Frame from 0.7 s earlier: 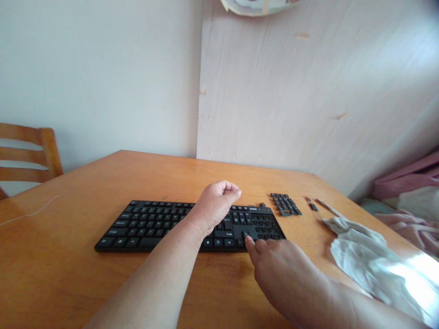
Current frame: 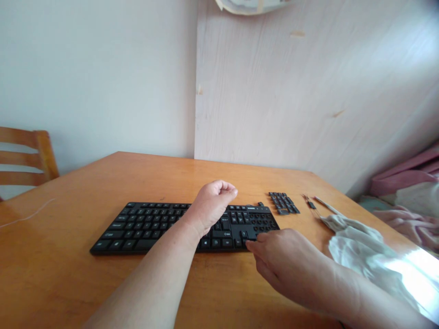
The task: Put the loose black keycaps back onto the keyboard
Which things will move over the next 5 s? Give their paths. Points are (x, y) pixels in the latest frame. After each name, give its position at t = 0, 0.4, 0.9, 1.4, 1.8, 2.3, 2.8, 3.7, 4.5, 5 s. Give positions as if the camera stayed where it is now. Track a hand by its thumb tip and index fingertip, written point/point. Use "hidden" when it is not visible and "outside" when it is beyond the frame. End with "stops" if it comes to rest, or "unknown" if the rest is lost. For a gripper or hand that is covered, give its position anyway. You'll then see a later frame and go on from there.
small black keycap: (261, 204) (261, 204) (261, 204) (258, 200) (257, 196) (254, 192) (246, 197) (247, 199) (248, 199) (250, 204)
left hand: (239, 191)/(237, 192) (238, 191)/(237, 192) (239, 190)/(236, 192) (241, 191)/(237, 193) (241, 192)/(238, 194) (243, 195)/(243, 197) (247, 196)/(246, 199) (247, 199)/(248, 199) (248, 199)/(247, 200) (252, 202)/(249, 204)
right hand: (261, 255)/(260, 261) (259, 253)/(260, 263) (273, 199)/(270, 201) (259, 200)/(267, 208) (259, 202)/(266, 208) (256, 191)/(258, 199) (250, 204)/(244, 202) (251, 204)/(248, 205) (254, 207)/(246, 200) (255, 210)/(249, 206)

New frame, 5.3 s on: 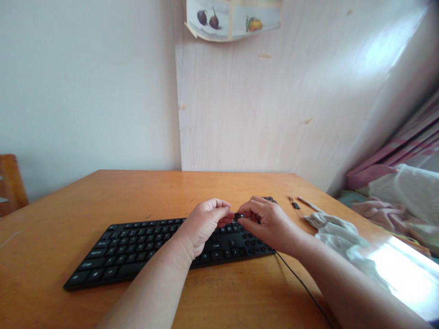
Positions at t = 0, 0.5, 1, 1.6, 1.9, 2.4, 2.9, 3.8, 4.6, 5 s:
small black keycap: (237, 217) (243, 237) (243, 249) (244, 249) (242, 249) (242, 248) (243, 249) (243, 250) stops
right hand: (244, 221)/(240, 219) (250, 240)/(247, 239) (250, 252)/(246, 250) (252, 254)/(248, 250) (250, 254)/(248, 252) (251, 252)/(247, 249) (251, 253)/(249, 251) (250, 254)/(252, 255) (256, 245)/(252, 254) (259, 256)/(256, 269)

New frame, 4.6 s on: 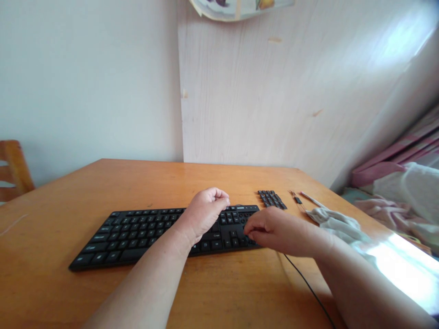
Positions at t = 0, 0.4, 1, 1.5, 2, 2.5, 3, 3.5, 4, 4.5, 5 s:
left hand: (230, 200)/(229, 201) (227, 198)/(226, 198) (224, 195)/(224, 196) (224, 195)/(224, 196) (224, 195)/(224, 196) (223, 195)/(223, 196) (222, 195)/(220, 196) (218, 201)/(218, 201) (221, 211)/(220, 208) (220, 211)/(219, 210) (217, 210)/(219, 210)
right hand: (256, 236)/(252, 245) (259, 247)/(254, 259) (256, 245)/(257, 259) (248, 246)/(244, 257) (245, 247)/(239, 256) (251, 238)/(241, 245) (253, 224)/(239, 222) (251, 226)/(239, 227) (245, 229)/(232, 229) (246, 221)/(236, 221) (243, 224)/(230, 219)

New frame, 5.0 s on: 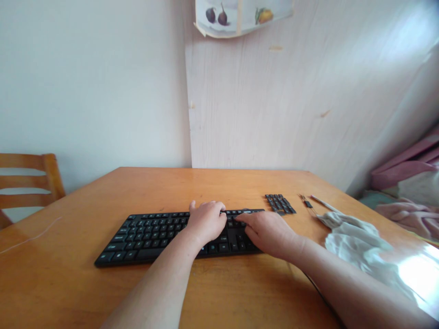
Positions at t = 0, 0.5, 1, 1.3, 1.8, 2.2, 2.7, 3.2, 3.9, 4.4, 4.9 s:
left hand: (224, 213)/(226, 214) (222, 213)/(226, 214) (222, 213)/(226, 213) (222, 214)/(226, 213) (222, 214)/(227, 213) (223, 214)/(226, 214) (225, 214)/(230, 213) (233, 214)/(231, 217) (215, 209)/(219, 211) (243, 249)/(227, 227) (251, 275)/(227, 231)
right hand: (250, 227)/(237, 223) (245, 229)/(231, 223) (247, 220)/(232, 212) (245, 217)/(233, 212) (246, 215)/(234, 209) (253, 218)/(242, 215) (256, 219)/(246, 216) stops

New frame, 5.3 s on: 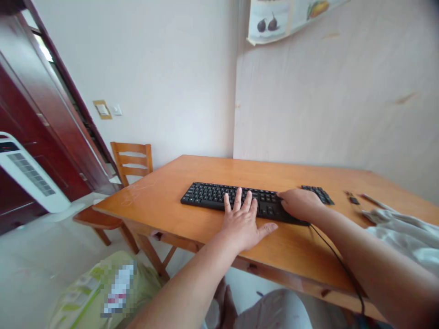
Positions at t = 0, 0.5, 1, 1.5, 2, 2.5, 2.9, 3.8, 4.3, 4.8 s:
left hand: (275, 227)/(258, 201) (272, 227)/(257, 203) (265, 230)/(252, 206) (250, 224)/(242, 206) (249, 224)/(242, 210) (245, 222)/(236, 206) (244, 221)/(237, 210) (233, 219)/(231, 208) (184, 188)/(186, 186) (196, 181)/(194, 187)

